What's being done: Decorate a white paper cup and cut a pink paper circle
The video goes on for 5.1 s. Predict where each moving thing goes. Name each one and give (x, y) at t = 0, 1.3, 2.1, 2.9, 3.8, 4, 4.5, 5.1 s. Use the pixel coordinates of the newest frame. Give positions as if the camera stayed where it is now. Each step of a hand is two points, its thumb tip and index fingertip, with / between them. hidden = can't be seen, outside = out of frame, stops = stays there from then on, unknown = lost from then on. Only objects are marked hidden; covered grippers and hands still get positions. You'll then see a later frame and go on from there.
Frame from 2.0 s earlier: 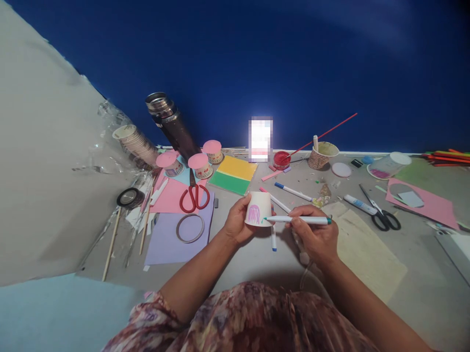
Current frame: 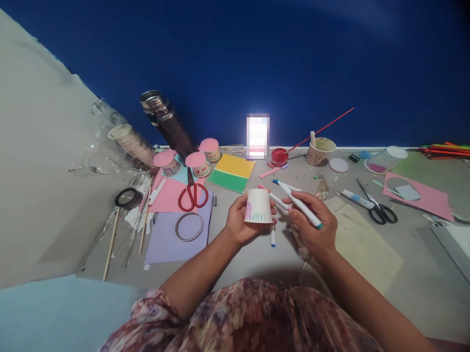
white paper cup: (258, 206) (268, 212) (263, 201) stops
white marker with teal tip: (302, 206) (287, 201) (297, 216) (298, 215) (304, 212) (306, 210) (308, 212) (312, 208)
left hand: (252, 193)/(269, 192) (264, 231)/(270, 196) (254, 217)/(263, 189) (258, 218)/(264, 189) (260, 218)/(263, 187) (260, 217)/(262, 186) (262, 217)/(260, 186) (265, 218)/(259, 185)
right hand: (288, 208)/(291, 196) (267, 231)/(271, 195) (293, 214)/(288, 218) (294, 212)/(288, 218) (301, 207)/(295, 211) (303, 206)/(297, 209) (305, 206)/(297, 211) (310, 203)/(301, 206)

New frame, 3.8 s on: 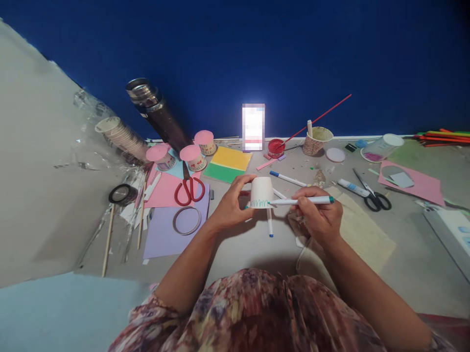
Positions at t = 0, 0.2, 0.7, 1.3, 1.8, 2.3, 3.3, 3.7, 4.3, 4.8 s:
white paper cup: (261, 193) (262, 192) (262, 192) (262, 191) (266, 191) (273, 197) (259, 188) (260, 191) stops
white marker with teal tip: (301, 201) (303, 200) (305, 201) (309, 198) (303, 183) (296, 184) (302, 200) (294, 203) (297, 199) (303, 197)
left hand: (257, 209)/(259, 178) (257, 209)/(259, 178) (259, 209)/(257, 178) (262, 209)/(255, 177) (262, 211)/(258, 177) (267, 221)/(266, 183) (263, 207)/(255, 176) (264, 210)/(257, 177) stops
right hand: (298, 197)/(292, 201) (299, 196)/(293, 200) (301, 196)/(294, 201) (307, 192)/(298, 196) (285, 202)/(293, 177) (278, 217)/(288, 172) (300, 200)/(291, 198) (291, 203)/(286, 204) (296, 197)/(290, 198) (302, 196)/(295, 196)

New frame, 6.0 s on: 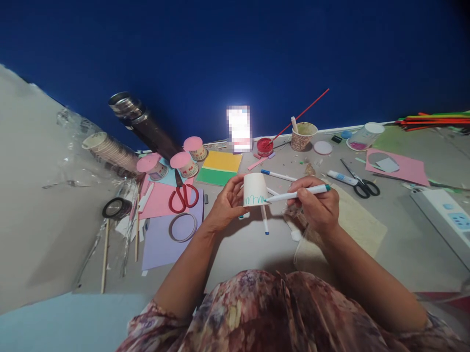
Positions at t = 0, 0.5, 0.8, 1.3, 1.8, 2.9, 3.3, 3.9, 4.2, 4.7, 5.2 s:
white marker with teal tip: (297, 194) (300, 192) (301, 191) (287, 181) (300, 194) (277, 184) (281, 184) (289, 201) (290, 202) (292, 196) (296, 198)
left hand: (255, 211)/(247, 178) (253, 212)/(246, 177) (252, 211)/(245, 176) (257, 218)/(257, 184) (259, 214)/(252, 184) (258, 220)/(254, 177) (255, 216)/(256, 182) (254, 215)/(253, 183) (256, 215)/(253, 184) (257, 216)/(250, 182) (257, 215)/(249, 181)
right hand: (296, 189)/(288, 193) (302, 188)/(291, 192) (304, 184)/(292, 189) (274, 197)/(280, 175) (294, 192)/(287, 195) (262, 219)/(266, 177) (267, 206)/(268, 179) (281, 200)/(275, 204) (281, 200)/(275, 206) (285, 193)/(279, 198) (288, 193)/(282, 199)

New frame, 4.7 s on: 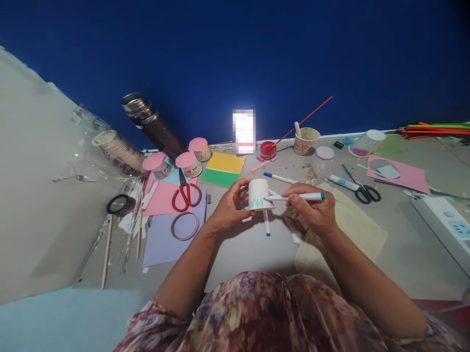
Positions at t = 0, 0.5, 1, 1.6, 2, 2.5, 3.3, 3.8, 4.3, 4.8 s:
white paper cup: (259, 195) (259, 193) (259, 193) (259, 194) (260, 196) (257, 196) (257, 197) (254, 188) (263, 204) (269, 198)
white marker with teal tip: (295, 198) (298, 199) (300, 195) (299, 195) (300, 195) (290, 202) (297, 195) (290, 185) (274, 189) (284, 183)
left hand: (259, 216)/(254, 183) (259, 215)/(252, 182) (259, 215)/(252, 182) (261, 215)/(253, 182) (261, 216)/(255, 183) (262, 213)/(257, 185) (262, 212)/(256, 186) (254, 207)/(245, 176) (263, 219)/(260, 186) (267, 218)/(259, 182)
right hand: (288, 194)/(282, 199) (290, 194)/(285, 200) (295, 190)/(288, 195) (292, 191)/(286, 196) (292, 190)/(287, 198) (281, 200)/(276, 203) (290, 191)/(284, 195) (281, 188)/(279, 178) (262, 224)/(262, 184) (285, 208)/(275, 172)

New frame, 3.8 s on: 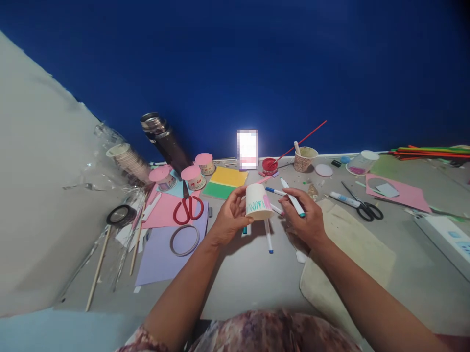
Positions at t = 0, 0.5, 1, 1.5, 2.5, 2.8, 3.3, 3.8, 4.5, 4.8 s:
white paper cup: (258, 200) (266, 216) (273, 210) (269, 218) (243, 197) (243, 206) stops
white marker with teal tip: (293, 198) (277, 199) (287, 192) (278, 199) (293, 190) (297, 191) (284, 201) (282, 205) (293, 196) (293, 194)
teal marker cap: (245, 231) (245, 231) (245, 231) (245, 231) (245, 231) (245, 231) (244, 224) (241, 234) (261, 216) (263, 219)
left hand: (258, 219)/(248, 188) (266, 233)/(264, 198) (271, 230)/(262, 194) (271, 235)/(261, 192) (247, 210)/(253, 190) (216, 196)/(216, 199) (242, 227)/(240, 230) (233, 239)/(239, 237) (252, 235)/(265, 223) (260, 228)/(265, 226)
right hand: (284, 201)/(282, 191) (266, 237)/(265, 197) (289, 219)/(278, 185) (271, 234)/(269, 195) (283, 198)/(284, 185) (293, 189)/(287, 189) (280, 201)/(278, 203) (275, 205)/(276, 210) (288, 195)/(287, 195) (289, 193)/(289, 195)

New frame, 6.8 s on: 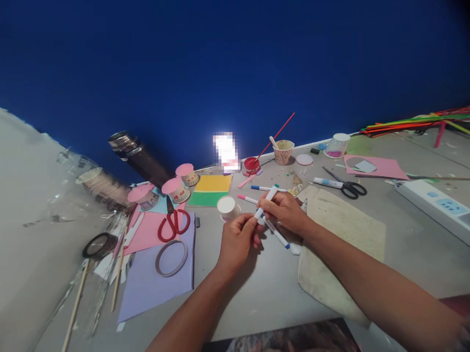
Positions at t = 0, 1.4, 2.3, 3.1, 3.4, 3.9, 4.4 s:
teal marker cap: (256, 218) (252, 196) stops
left hand: (260, 219)/(261, 222) (220, 212)/(213, 192) (227, 216)/(227, 197) (232, 217)/(226, 196) (233, 217)/(231, 198) (229, 218)/(228, 197) (226, 221)/(227, 196)
right hand: (258, 199)/(262, 205) (278, 190)/(277, 188) (271, 200)/(272, 201) (268, 200)/(269, 203) (268, 199)/(269, 204) (290, 116)/(290, 120) (272, 116)/(277, 121)

